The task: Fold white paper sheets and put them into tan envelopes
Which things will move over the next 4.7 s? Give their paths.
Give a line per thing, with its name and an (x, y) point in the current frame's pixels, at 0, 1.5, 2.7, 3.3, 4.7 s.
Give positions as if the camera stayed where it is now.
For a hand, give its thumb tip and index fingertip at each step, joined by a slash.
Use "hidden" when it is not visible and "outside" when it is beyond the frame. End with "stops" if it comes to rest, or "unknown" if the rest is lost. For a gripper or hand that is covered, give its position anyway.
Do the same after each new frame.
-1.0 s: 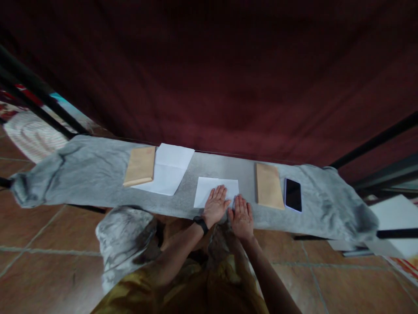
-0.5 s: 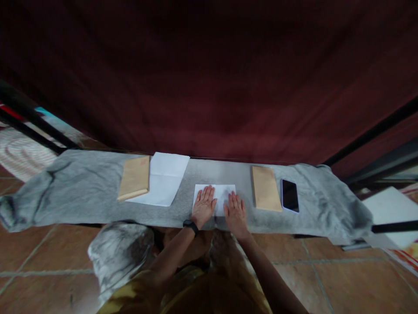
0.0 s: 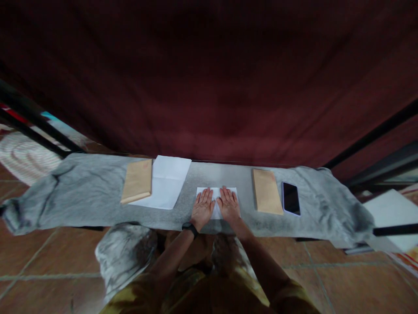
left hand: (213, 203)/(213, 192) (212, 222)/(207, 207) (226, 226)/(223, 212) (213, 219)/(212, 206) (203, 205)/(198, 194)
right hand: (220, 200)/(221, 190) (230, 221)/(234, 208) (233, 224)/(236, 210) (214, 203)/(216, 193) (222, 200)/(225, 191)

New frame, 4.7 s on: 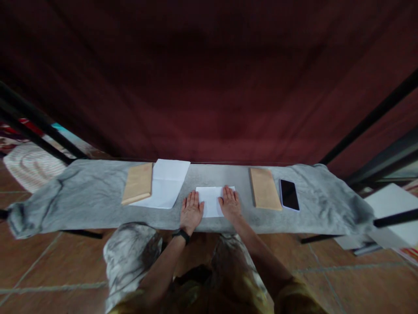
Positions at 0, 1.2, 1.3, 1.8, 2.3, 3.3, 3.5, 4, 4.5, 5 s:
folded white paper sheet: (215, 201) (215, 205) (215, 206) (214, 210) (218, 199) (214, 202) (214, 202) (216, 202) (221, 178) (219, 220)
left hand: (201, 203)/(196, 193) (204, 194)/(206, 191) (202, 197)/(204, 196) (196, 201)/(197, 205) (206, 213)/(205, 204) (211, 205)/(209, 194) (212, 205)/(208, 194) (211, 206)/(209, 197) (204, 204)/(203, 194) (199, 204)/(198, 200)
right hand: (220, 198)/(223, 189) (229, 215)/(230, 204) (230, 216)/(230, 204) (226, 225)/(219, 210) (230, 208)/(227, 205) (218, 201)/(219, 191) (227, 200)/(232, 190) (235, 203)/(236, 200) (246, 185)/(242, 182) (237, 236)/(229, 233)

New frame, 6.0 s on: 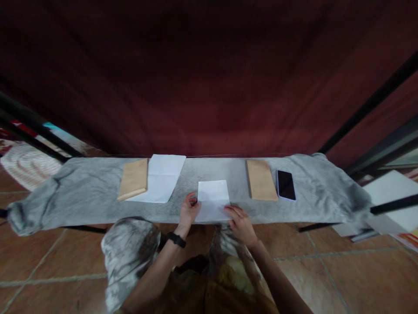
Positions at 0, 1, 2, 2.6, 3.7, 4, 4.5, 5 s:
folded white paper sheet: (213, 201) (214, 201) (213, 191) stops
left hand: (198, 204)/(196, 194) (211, 193)/(212, 182) (200, 199)/(197, 188) (200, 199)/(198, 189) (208, 200)/(204, 188) (215, 197)/(213, 186) (214, 200)/(215, 188) (209, 201)/(205, 189)
right hand: (234, 220)/(223, 211) (233, 219)/(225, 206) (228, 197)/(227, 195) (227, 197)/(228, 190) (222, 194)/(224, 184) (222, 194)/(224, 184) (215, 199)/(215, 189) (224, 201)/(226, 190)

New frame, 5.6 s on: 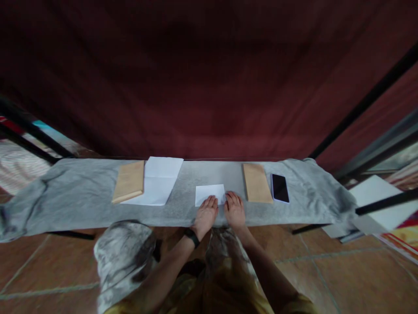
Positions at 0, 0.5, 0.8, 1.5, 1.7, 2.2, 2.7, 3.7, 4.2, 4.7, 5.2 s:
folded white paper sheet: (210, 194) (209, 194) (214, 179) (209, 199) stops
left hand: (217, 208)/(218, 201) (221, 204)/(221, 197) (208, 182)/(211, 185) (196, 205)/(195, 198) (195, 206)/(197, 201) (213, 215)/(215, 204) (201, 212)/(197, 200) (211, 204)/(208, 194) (212, 209)/(206, 195) (211, 211)/(205, 196) (202, 210)/(199, 197)
right hand: (228, 203)/(225, 195) (226, 199)/(220, 194) (226, 196)/(223, 191) (225, 203)/(225, 195) (224, 205)/(223, 198) (213, 207)/(209, 200) (219, 209)/(221, 197) (211, 204)/(212, 194) (218, 206)/(220, 194) (218, 207)/(222, 194) (220, 204)/(225, 193)

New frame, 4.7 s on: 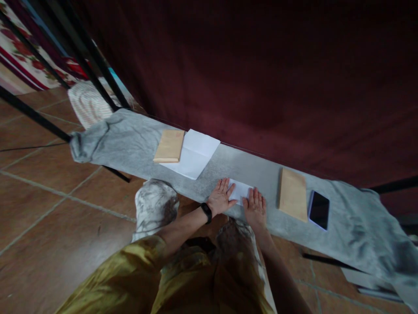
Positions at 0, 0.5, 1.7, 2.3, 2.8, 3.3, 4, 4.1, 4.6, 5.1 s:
left hand: (237, 202)/(234, 185) (229, 198)/(229, 184) (240, 195)/(241, 183) (236, 193)/(237, 181) (235, 192)/(232, 179) (230, 198)/(232, 186) (237, 220)/(237, 205) (238, 222)/(239, 207) (235, 220)/(240, 207) (235, 220)/(243, 206)

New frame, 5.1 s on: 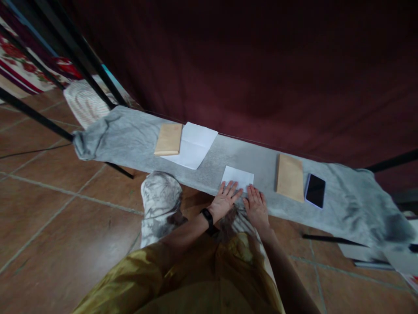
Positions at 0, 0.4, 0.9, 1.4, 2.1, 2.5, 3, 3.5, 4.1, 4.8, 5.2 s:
folded white paper sheet: (237, 180) (238, 177) (237, 178) (239, 179) (237, 178) (237, 178) (236, 178) (238, 179) (238, 179) (237, 179) (250, 167)
left hand: (235, 204)/(242, 191) (247, 196)/(248, 186) (250, 184)/(253, 176) (235, 177)/(234, 167) (228, 177)/(226, 167) (226, 177)/(225, 167) (226, 178)/(227, 169) (226, 178)/(226, 169) (226, 182)/(228, 174) (229, 176)/(229, 171) (232, 168)/(229, 165)
right hand: (245, 200)/(248, 188) (247, 200)/(247, 187) (245, 198)/(247, 188) (245, 199)/(248, 187) (240, 186)/(241, 177) (244, 189)/(250, 180) (235, 183)/(240, 174) (243, 189)/(250, 179) (244, 190)/(251, 179) (243, 191)/(249, 180) (252, 174)/(246, 172)

